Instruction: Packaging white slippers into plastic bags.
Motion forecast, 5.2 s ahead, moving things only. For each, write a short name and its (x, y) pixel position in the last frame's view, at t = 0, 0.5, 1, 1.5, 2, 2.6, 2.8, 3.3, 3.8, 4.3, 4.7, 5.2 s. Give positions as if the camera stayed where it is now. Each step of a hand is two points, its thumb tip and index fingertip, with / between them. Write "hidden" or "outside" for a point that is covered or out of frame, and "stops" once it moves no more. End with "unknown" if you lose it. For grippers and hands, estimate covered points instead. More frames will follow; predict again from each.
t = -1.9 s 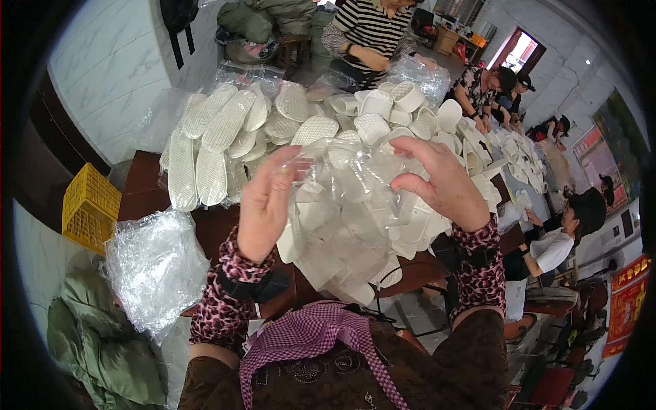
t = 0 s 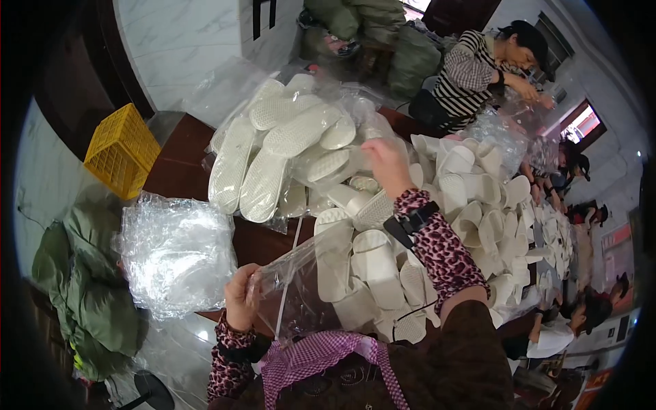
clear plastic bag: (302, 282) (339, 307) (370, 304) (383, 305) (414, 318) (426, 354) (421, 354) (417, 360) (421, 312) (401, 266) (416, 216) (403, 242)
clear plastic bag: (338, 164) (411, 175) (488, 180) (534, 177) (572, 150) (453, 288) (440, 297) (448, 293) (449, 253) (447, 178) (436, 165) (431, 209)
pair of white slippers: (333, 166) (384, 185) (457, 206) (447, 237) stops
left hand: (256, 274)/(259, 269) (306, 284)/(310, 276) (330, 281)/(337, 272) (345, 279)/(352, 272) (375, 281)/(383, 272) (411, 295)/(419, 278) (406, 288)/(412, 273) (388, 263)/(350, 181) (332, 224)/(324, 192) (280, 176)/(270, 145) (326, 298)/(299, 224) (333, 274)/(334, 270)
right hand: (367, 153)/(363, 151) (468, 139)/(467, 132) (540, 165)/(540, 167) (578, 138)/(578, 137) (636, 138)/(636, 142) (490, 273)/(496, 273) (460, 292)/(472, 272) (498, 285)/(501, 276) (559, 258)/(565, 254) (540, 202)/(533, 194) (499, 203)/(493, 197) (483, 226)/(477, 230)

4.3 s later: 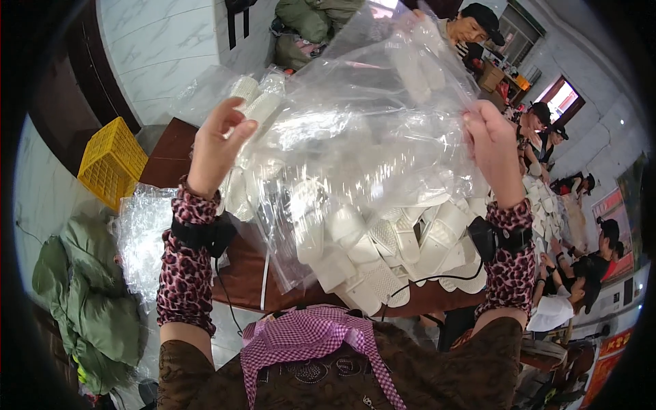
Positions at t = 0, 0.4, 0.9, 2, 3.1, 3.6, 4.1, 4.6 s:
clear plastic bag: (348, 184) (373, 164) (371, 198) (318, 166) (160, 248) (169, 239) (180, 235) (180, 235)
clear plastic bag: (374, 108) (384, 118) (393, 166) (316, 125) (157, 235) (169, 231) (183, 232) (183, 232)
left hand: (248, 125)/(242, 107) (284, 213)/(263, 159) (309, 234)/(311, 233) (288, 260)/(242, 198) (163, 281)/(156, 267) (192, 252)/(184, 228) (179, 249)/(170, 232) (174, 248)/(165, 233)
right hand: (472, 118)/(464, 114) (451, 146)/(446, 142) (448, 178)/(444, 183) (374, 107)/(370, 114) (204, 224)/(203, 227) (225, 241)/(230, 234) (204, 242)/(208, 222) (208, 241)/(211, 224)

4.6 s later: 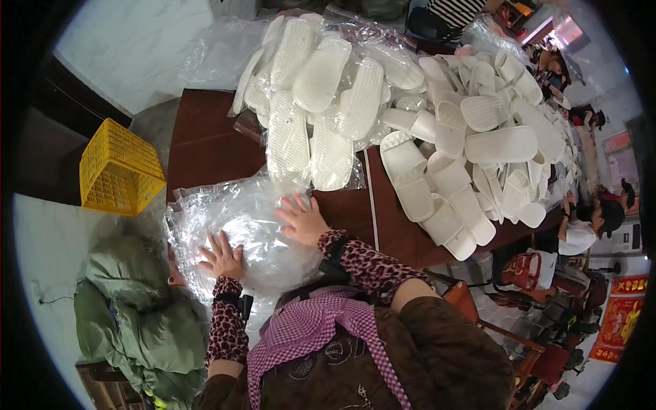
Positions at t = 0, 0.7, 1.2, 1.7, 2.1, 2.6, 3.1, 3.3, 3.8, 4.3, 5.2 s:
clear plastic bag: (313, 147) (308, 144) (324, 144) (422, 155) (455, 116) (417, 175) (409, 172) (434, 152) (498, 128) (547, 161) (339, 180)
pair of white slippers: (310, 147) (306, 144) (324, 144) (424, 159) (473, 132) (418, 171) (411, 169) (430, 156) (423, 158) stops
right hand: (285, 228)/(282, 207) (325, 178)/(317, 190) (355, 169)/(350, 171) (461, 132)/(461, 140) (514, 110)/(510, 108) (471, 167)/(468, 164) (460, 148)/(460, 147) (484, 129)/(482, 125) (561, 93)/(559, 88) (595, 179)/(586, 180) (357, 122)/(356, 115)

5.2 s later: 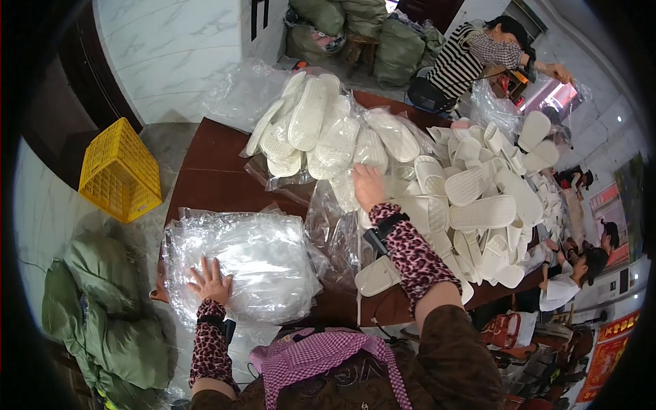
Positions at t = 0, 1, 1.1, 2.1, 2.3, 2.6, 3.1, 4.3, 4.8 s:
clear plastic bag: (333, 231) (473, 121) (469, 111) (296, 108) (291, 106) (263, 155) (235, 246) (227, 255) (216, 262)
clear plastic bag: (346, 190) (440, 153) (441, 139) (303, 136) (302, 128) (268, 175) (241, 256) (236, 263) (223, 268)
pair of white slippers: (346, 191) (350, 251) (351, 252) (351, 244) stops
right hand: (356, 181)/(356, 175) (518, 120)/(511, 88) (520, 117)/(511, 83) (444, 67)/(419, 21) (448, 82)/(417, 27) (369, 149)/(352, 115) (309, 237)/(305, 235) (308, 224)/(303, 221) (310, 271)/(310, 263)

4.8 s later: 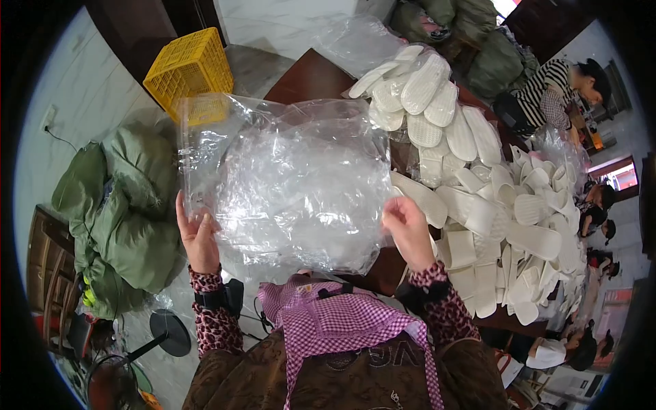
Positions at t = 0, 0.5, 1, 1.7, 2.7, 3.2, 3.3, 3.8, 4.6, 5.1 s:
clear plastic bag: (287, 179) (306, 199) (306, 194) (306, 194) (306, 194) (306, 194) (306, 194) (306, 194) (306, 194) hidden
clear plastic bag: (295, 187) (305, 205) (305, 198) (305, 198) (305, 198) (305, 198) (305, 198) (305, 198) (305, 198) hidden
clear plastic bag: (472, 133) (472, 133) (472, 133) (472, 133) (471, 135) (512, 166) (523, 181) (560, 197) (577, 118) (289, 135)
pair of white slippers: (472, 134) (472, 134) (472, 134) (472, 134) (467, 136) (504, 166) (515, 185) (544, 202) (521, 201) (521, 201)
left hand: (210, 216)/(184, 192) (315, 240)/(317, 213) unknown
right hand: (384, 216)/(386, 209) (374, 249)/(376, 244) (373, 228)/(378, 210) (328, 220)/(339, 194) (469, 153)/(461, 158) (541, 156)/(538, 157) (556, 166)/(554, 169) (596, 184)/(593, 184) (583, 128)/(580, 116) (366, 235)/(368, 234)

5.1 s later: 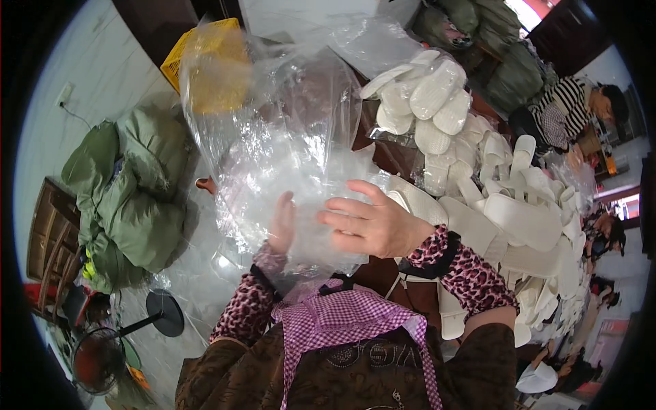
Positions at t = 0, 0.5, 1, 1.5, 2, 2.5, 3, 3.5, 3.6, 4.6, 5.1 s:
clear plastic bag: (277, 133) (304, 187) (304, 195) (308, 192) (308, 192) (308, 192) (308, 192) (308, 192) (308, 192) (308, 192) hidden
clear plastic bag: hidden hidden hidden (472, 160) (472, 160) (469, 145) (480, 150) (545, 171) (559, 182) (493, 162) (311, 200)
pair of white slippers: hidden hidden hidden (470, 162) (470, 162) (456, 159) (473, 152) (524, 183) (522, 203) (511, 198) (503, 195)
left hand: (289, 201)/(296, 192) (233, 187)/(249, 185) (230, 238)/(225, 230) (327, 226)/(317, 192) (326, 221)/(310, 195) (323, 229)/(305, 206) (326, 224)/(308, 201) (327, 221)/(312, 197) unknown
right hand: (346, 238)/(347, 237) (371, 225)/(376, 227) (373, 229)/(374, 231) (360, 229)/(353, 227) (440, 170)/(436, 162) (459, 144)/(460, 136) (497, 143)/(497, 142) (569, 166)/(568, 165) (576, 174)/(574, 173) (593, 180)/(591, 161) (380, 213)/(383, 193)

